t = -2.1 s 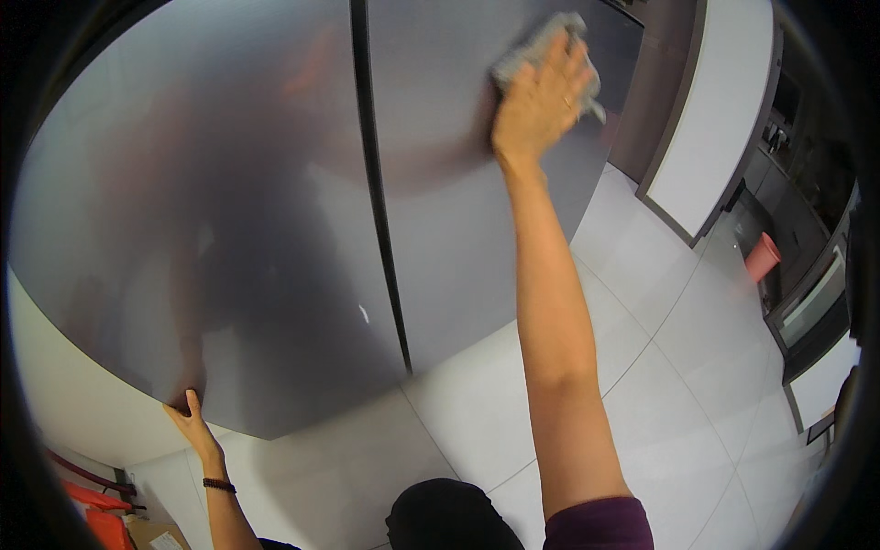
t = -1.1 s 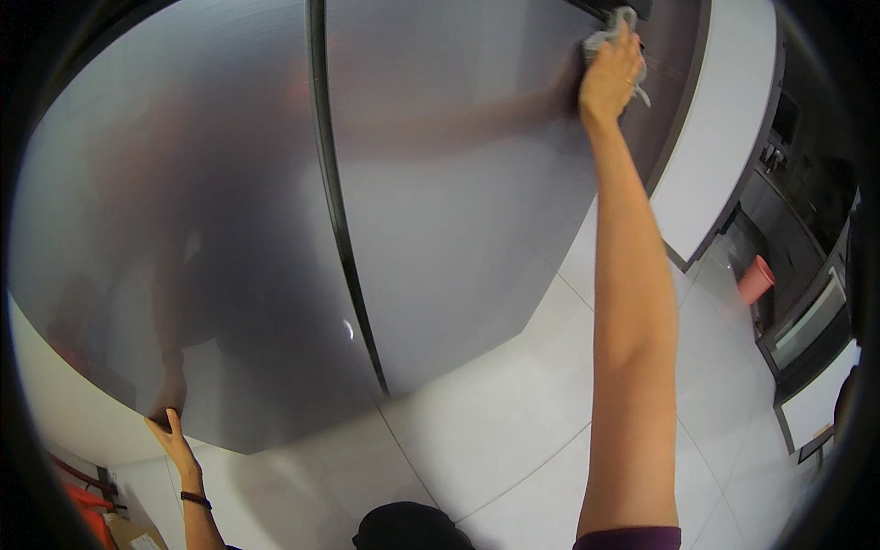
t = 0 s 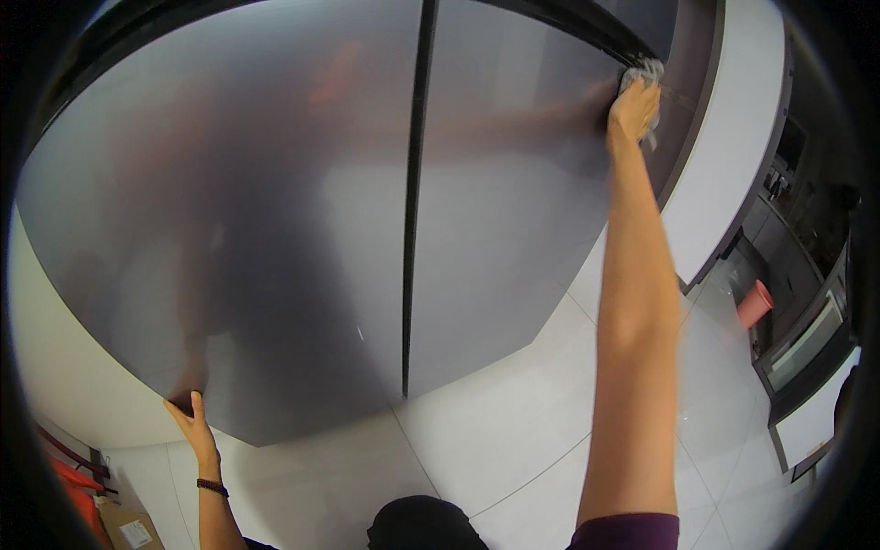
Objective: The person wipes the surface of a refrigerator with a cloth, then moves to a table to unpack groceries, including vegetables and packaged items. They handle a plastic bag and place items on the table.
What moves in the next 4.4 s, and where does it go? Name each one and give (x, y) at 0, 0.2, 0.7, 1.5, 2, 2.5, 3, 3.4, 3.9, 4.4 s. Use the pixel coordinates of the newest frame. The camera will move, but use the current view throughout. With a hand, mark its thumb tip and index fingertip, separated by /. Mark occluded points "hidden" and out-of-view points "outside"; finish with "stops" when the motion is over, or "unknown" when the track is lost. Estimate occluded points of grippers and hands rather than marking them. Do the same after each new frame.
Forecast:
gray cleaning cloth: (642, 91) (603, 118) (573, 131) (513, 243) (577, 231) (566, 273) (438, 327) (555, 290) (524, 323) (488, 328)
right hand: (639, 77)/(652, 75) (589, 107)/(617, 98) (549, 145)/(573, 105) (496, 243)/(535, 228) (568, 237)/(591, 221) (578, 267)/(581, 261) (421, 338)/(463, 315) (573, 282)/(574, 269) (544, 315)/(536, 302) (484, 330)/(507, 321)

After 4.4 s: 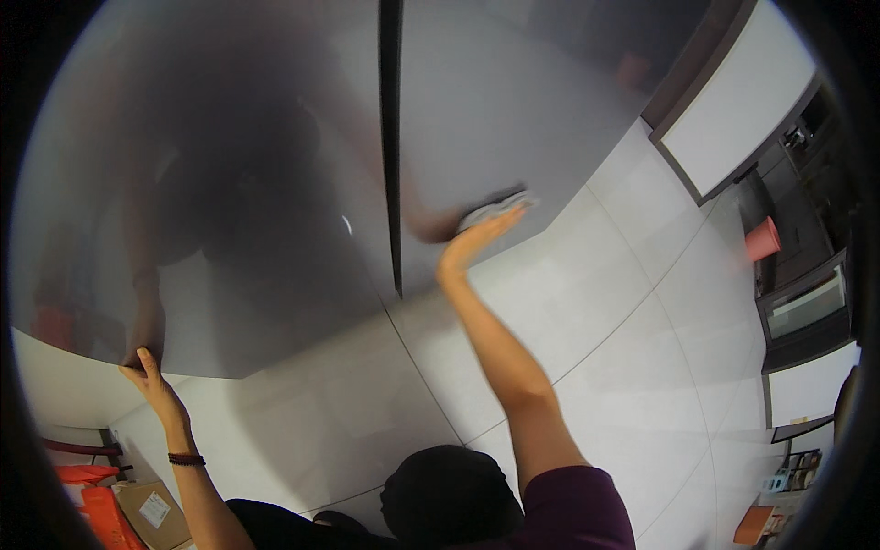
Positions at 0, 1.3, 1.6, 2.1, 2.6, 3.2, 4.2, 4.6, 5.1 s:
gray cleaning cloth: (498, 210) (480, 257) (530, 234) (386, 282) (533, 223) outside (678, 49) (693, 27) (517, 231)
left hand: (136, 350)/(133, 344) (125, 360)/(129, 354) (120, 370)/(123, 362) (118, 364)/(123, 362) (129, 357)/(129, 353) (139, 356)/(129, 349) (153, 344)/(133, 345) (145, 352)/(127, 350) (141, 352)/(124, 351)
right hand: (492, 213)/(520, 204) (491, 249)/(482, 249) (555, 227)/(536, 217) (379, 286)/(417, 271) (556, 205)/(538, 196) outside (680, 29)/(676, 35) (691, 19)/(705, 19) (542, 223)/(528, 216)

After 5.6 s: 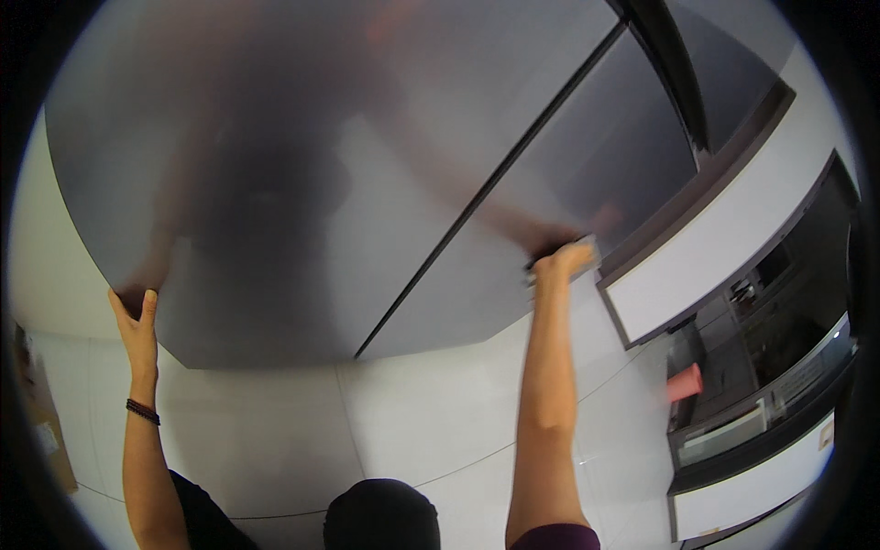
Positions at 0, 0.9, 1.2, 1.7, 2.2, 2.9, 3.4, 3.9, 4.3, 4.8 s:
gray cleaning cloth: (567, 257) (524, 285) (403, 341) (635, 124) (486, 246) (570, 146) (522, 202) (378, 345) (357, 338) (489, 197)
left hand: (142, 292)/(118, 276) (136, 292)/(116, 280) (146, 286)/(127, 272) (152, 287)/(132, 274) (148, 288)/(129, 274) (150, 288)/(130, 276) (152, 287)/(132, 274) (148, 285)/(131, 278) (160, 289)/(134, 273) (127, 291)/(143, 285)
right hand: (584, 239)/(571, 229) (540, 277)/(549, 275) (435, 326)/(417, 317) (628, 115)/(656, 123) (456, 251)/(510, 229) (531, 141)/(587, 117) (491, 204)/(548, 181) (395, 343)/(393, 338) (389, 315)/(372, 305) (451, 182)/(523, 175)

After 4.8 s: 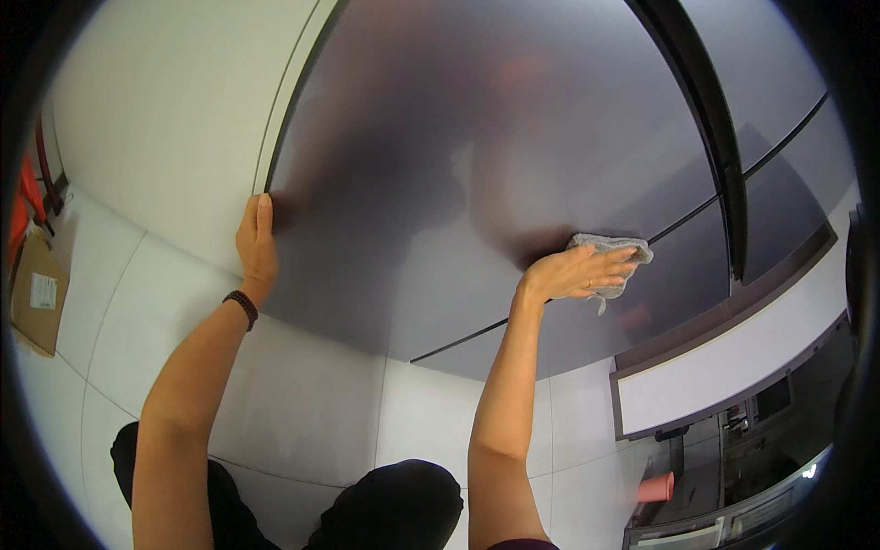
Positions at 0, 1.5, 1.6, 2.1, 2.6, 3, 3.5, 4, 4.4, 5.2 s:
gray cleaning cloth: (608, 258) outside (418, 20) outside (388, 163) (586, 89) (482, 230) (669, 166) (515, 268) (607, 271)
left hand: (262, 197)/(273, 202) (283, 128)/(301, 137) (271, 127)/(295, 133) (267, 131)/(294, 132) (280, 127)/(300, 137) (283, 132)/(300, 140) (291, 131)/(304, 144) (278, 129)/(295, 142) stops
right hand: (593, 240)/(630, 251) (431, 6)/outside (365, 68)/(372, 1) (461, 38)/outside (366, 209)/(344, 165) (536, 130)/(558, 73) (442, 253)/(461, 215) (644, 155)/(688, 151) (488, 267)/(544, 251) (592, 262)/(623, 266)

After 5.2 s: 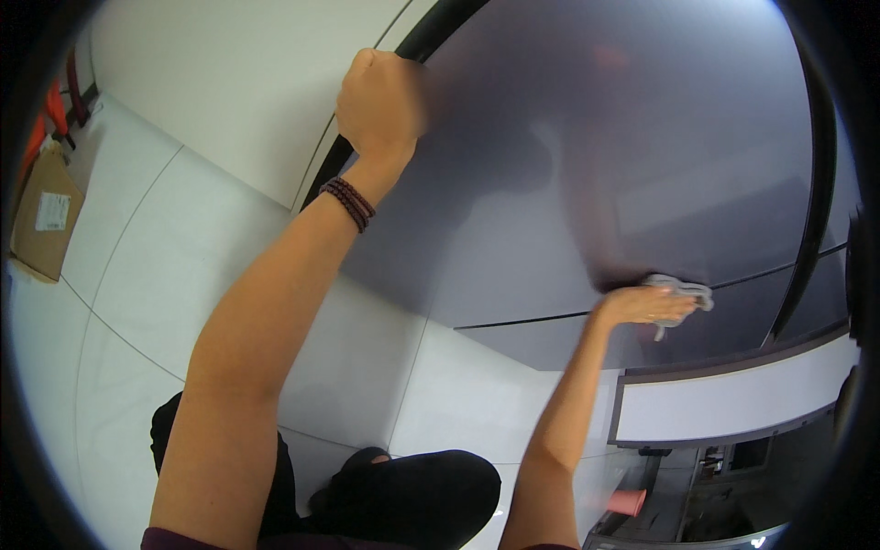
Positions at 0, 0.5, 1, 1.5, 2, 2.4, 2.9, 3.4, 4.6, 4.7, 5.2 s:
gray cleaning cloth: (674, 296) (547, 276) (492, 268) (548, 204) (388, 250) (475, 177) (382, 203) (428, 200) (403, 289) (435, 294) (522, 326)
left hand: (384, 59)/(399, 75) (381, 59)/(395, 71) (383, 54)/(400, 67) (386, 55)/(400, 71) (396, 52)/(405, 70) (392, 51)/(402, 67) (392, 55)/(409, 65) (388, 55)/(407, 69) (384, 51)/(397, 73) (375, 46)/(387, 72) (364, 29)/(387, 43)
right hand: (664, 283)/(688, 294) (511, 285)/(547, 266) (454, 277)/(474, 257) (484, 224)/(514, 185) (382, 269)/(361, 246) (411, 203)/(420, 163) (346, 229)/(328, 197) (374, 224)/(382, 188) (397, 305)/(385, 287) (421, 303)/(423, 286) (514, 320)/(530, 330)

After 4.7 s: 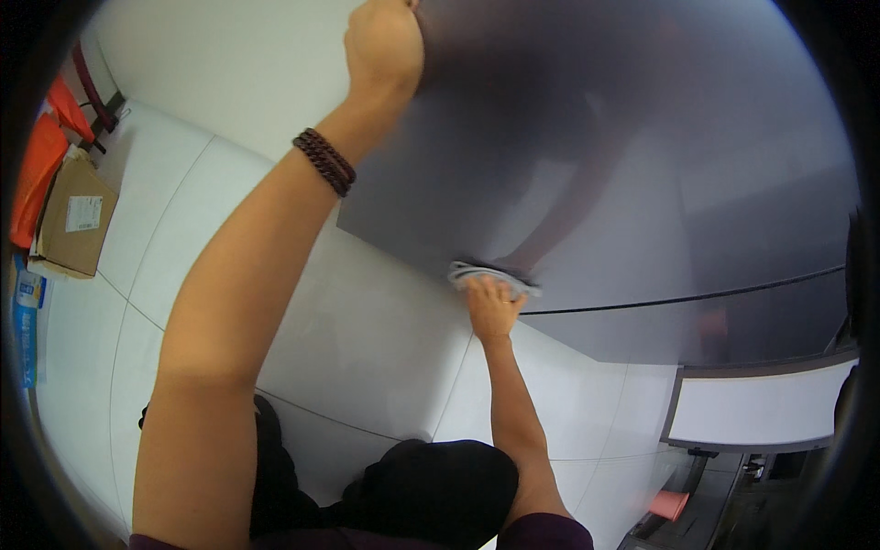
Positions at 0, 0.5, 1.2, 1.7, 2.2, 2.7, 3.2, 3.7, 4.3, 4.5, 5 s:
gray cleaning cloth: (492, 279) (585, 319) (506, 293) (695, 216) (701, 93) (766, 264) (754, 201) (576, 42) (769, 251) (756, 192) (526, 25)
left hand: outside/(412, 26) outside outside outside/(417, 13) (406, 13)/(421, 36) (395, 27)/(412, 47) (390, 27)/(413, 45) (381, 21)/(406, 40) (388, 23)/(415, 41) (389, 27)/(413, 47) (394, 24)/(420, 42)
right hand: (477, 289)/(479, 270) (576, 312)/(593, 324) (530, 285)/(522, 262) (664, 190)/(725, 197) (607, 61)/(675, 35) (758, 238)/(788, 255) (711, 153)/(769, 170) (497, 63)/outside (760, 212)/(789, 237) (712, 142)/(774, 161) (448, 61)/outside

